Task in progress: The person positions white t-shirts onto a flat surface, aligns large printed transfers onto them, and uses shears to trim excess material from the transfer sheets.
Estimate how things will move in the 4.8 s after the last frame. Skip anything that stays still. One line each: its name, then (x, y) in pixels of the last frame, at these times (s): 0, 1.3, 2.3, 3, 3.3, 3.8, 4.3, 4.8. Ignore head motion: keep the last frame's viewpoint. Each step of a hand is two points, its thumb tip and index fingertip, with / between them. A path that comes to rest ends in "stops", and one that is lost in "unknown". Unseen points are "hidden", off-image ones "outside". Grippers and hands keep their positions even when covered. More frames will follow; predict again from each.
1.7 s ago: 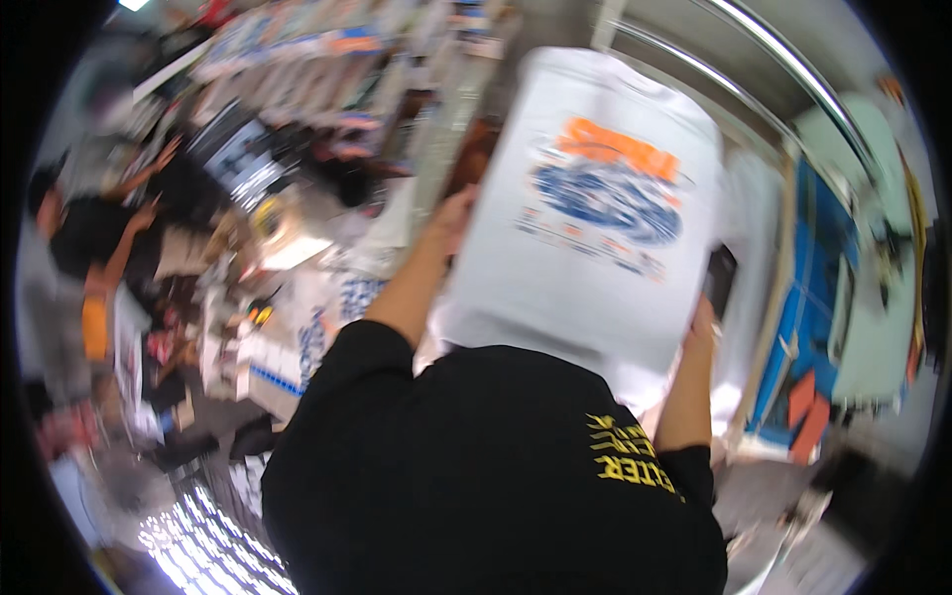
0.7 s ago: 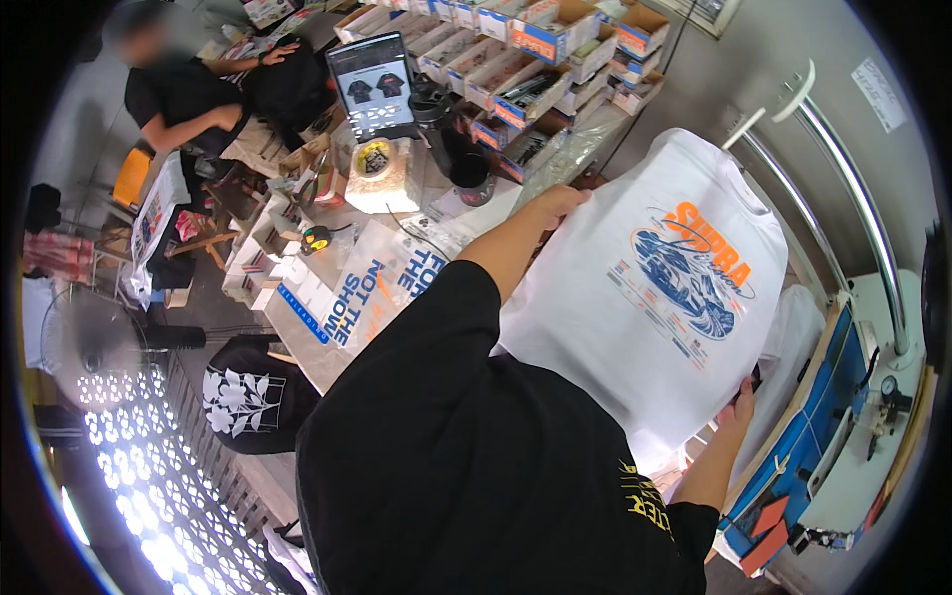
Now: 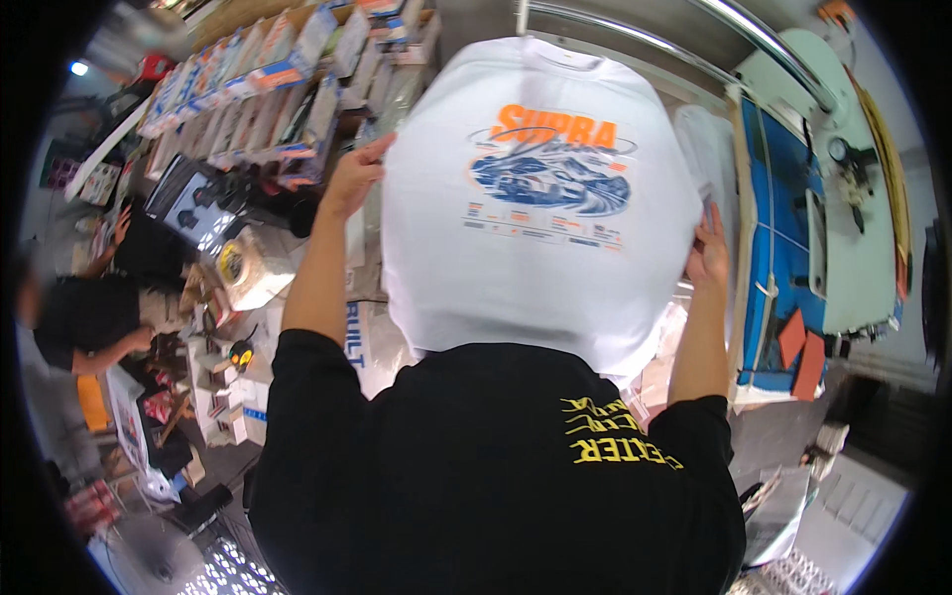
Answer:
left hand: (379, 175)/(392, 138) (379, 211)/(384, 183) (463, 229)/(468, 214) (464, 215)/(466, 200) (471, 132)/(471, 113) (415, 133)/(430, 151) (352, 118)/(405, 116) (350, 109)/(395, 109)
right hand: (696, 226)/(708, 203) (689, 260)/(694, 246) (622, 255)/(624, 239) (622, 254)/(624, 242) (623, 242)/(628, 242) (670, 215)/(660, 222) (695, 197)/(682, 181) (686, 205)/(689, 174)

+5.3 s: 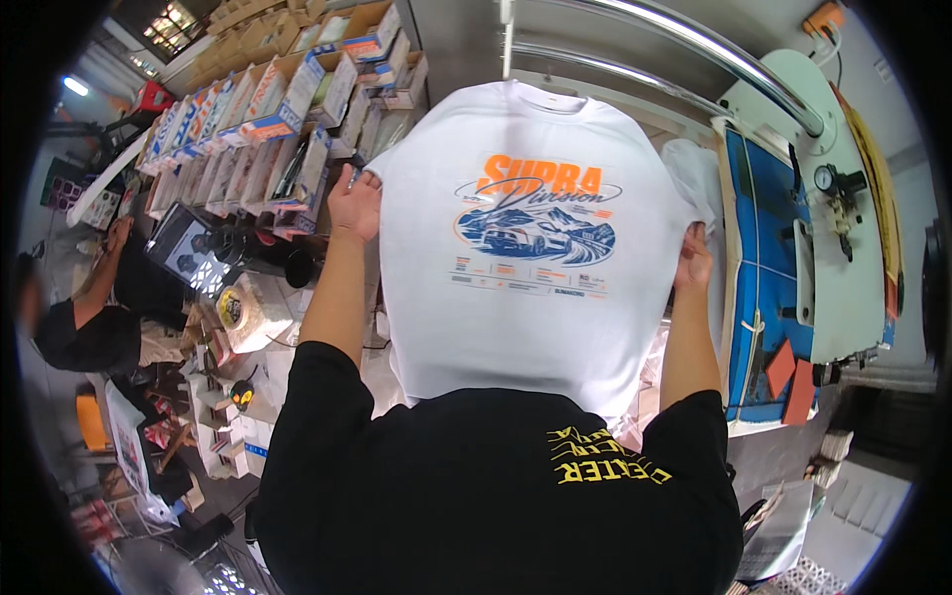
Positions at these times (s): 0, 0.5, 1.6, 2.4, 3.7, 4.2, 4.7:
left hand: (349, 164)/(382, 164) (376, 258)/(382, 251) (436, 301)/(451, 279) (367, 252)/(373, 242) (365, 250)/(364, 239) (457, 306)/(459, 279) (458, 306)/(460, 280)
right hand: (686, 235)/(691, 215) (673, 295)/(669, 289) (595, 323)/(608, 295) (672, 299)/(668, 288) (671, 303)/(671, 293) (594, 318)/(610, 293) (595, 318)/(611, 293)

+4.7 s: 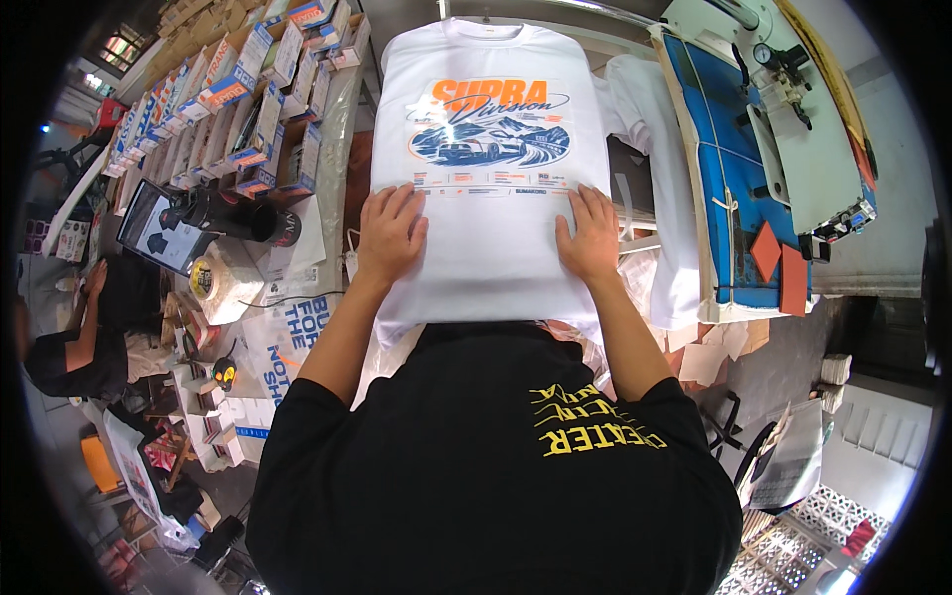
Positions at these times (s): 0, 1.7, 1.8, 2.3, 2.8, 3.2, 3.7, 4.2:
white Supra print t-shirt: (488, 176) (493, 175) (492, 174) (494, 169) (418, 299) stops
white Street Division t-shirt: (665, 178) (665, 178) (665, 178) (665, 178) (665, 178) (665, 178) (665, 178) (784, 249)
blue sliding heat press head: (762, 156) (765, 159) (764, 157) (725, 146) (590, 140) (520, 146) (507, 116) (507, 116)
left hand: (420, 222)/(419, 195) (409, 216)/(415, 197) (406, 216)/(413, 196) (408, 213)/(415, 197) (367, 179)/(372, 165) (326, 300)/(325, 291) (535, 387)/(532, 375) (653, 281)/(656, 275)
right hand: (562, 219)/(574, 194) (805, 231)/(822, 241) (795, 232)/(813, 241) (762, 221)/(780, 217) (619, 204)/(726, 147) (490, 209)/(583, 116) (722, 274)/(726, 270) (690, 305)/(691, 287)

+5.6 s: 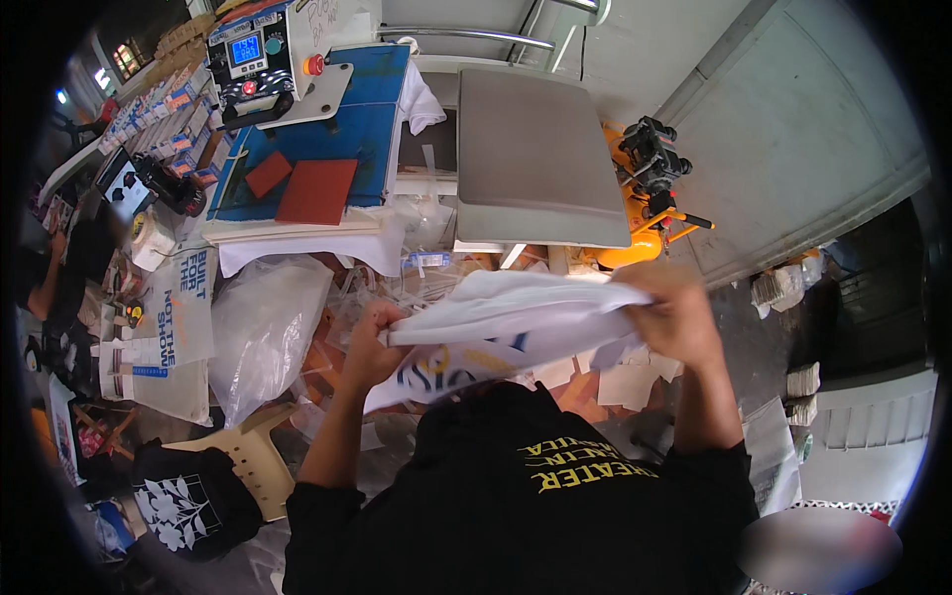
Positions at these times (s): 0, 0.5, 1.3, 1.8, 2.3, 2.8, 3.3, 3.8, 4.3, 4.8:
white Street Division t-shirt: (513, 320) (544, 259) (518, 188) (515, 193) (525, 176) (524, 173) (540, 168) (501, 150) (480, 127) (480, 127)
left hand: (421, 344)/(418, 326) (337, 224)/(341, 203) (428, 64)/(423, 61) (488, 89)/(480, 77) (441, 194)/(448, 202) (425, 204)/(430, 218) (430, 302)/(433, 310) (372, 393)/(377, 396) (440, 444)/(434, 445) (331, 366)/(332, 371)
right hand: (627, 314)/(614, 296) (764, 248)/(763, 229) (619, 98)/(622, 100) (564, 99)/(575, 95) (627, 235)/(614, 237) (633, 250)/(644, 236) (660, 234)/(663, 236) (441, 103)/(444, 98) (430, 86)/(431, 84) (314, 39)/(310, 35)

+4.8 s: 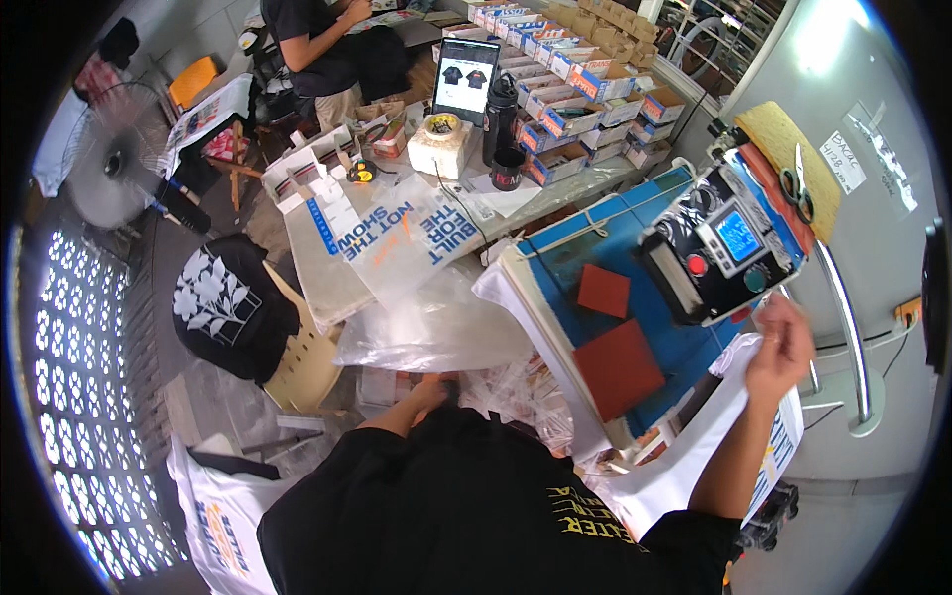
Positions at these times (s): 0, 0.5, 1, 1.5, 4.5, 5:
white Supra print t-shirt: (528, 327) (528, 327) (528, 327) (528, 327) hidden (689, 274)
blue sliding heat press head: (677, 275) (693, 274) (722, 325) (760, 390) hidden (770, 450)
left hand: (451, 401)/(447, 401) (400, 428)/(394, 428) (413, 378)/(408, 379) (470, 300)/(472, 309) unknown
right hand: (766, 313)/(767, 302) (642, 277)/(667, 280) (686, 353)/(708, 369) (783, 433)/(821, 475) unknown

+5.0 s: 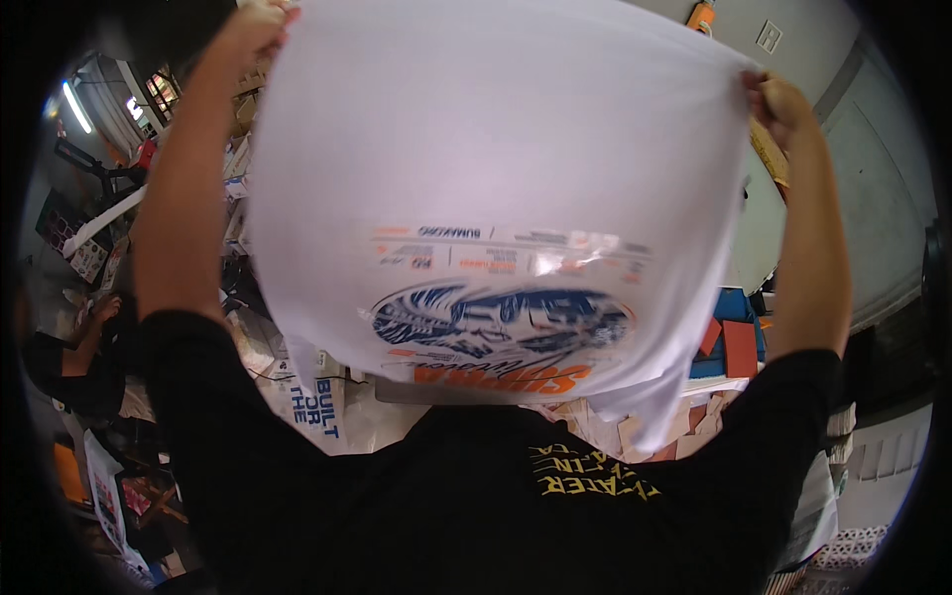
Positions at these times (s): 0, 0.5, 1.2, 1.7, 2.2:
white Supra print t-shirt: (506, 238) (530, 84) (469, 295) (472, 282) (472, 282)
right hand: (763, 72)/(751, 69) (874, 173)/(854, 155) (605, 416)/(612, 405) (603, 324)/(605, 325) unknown

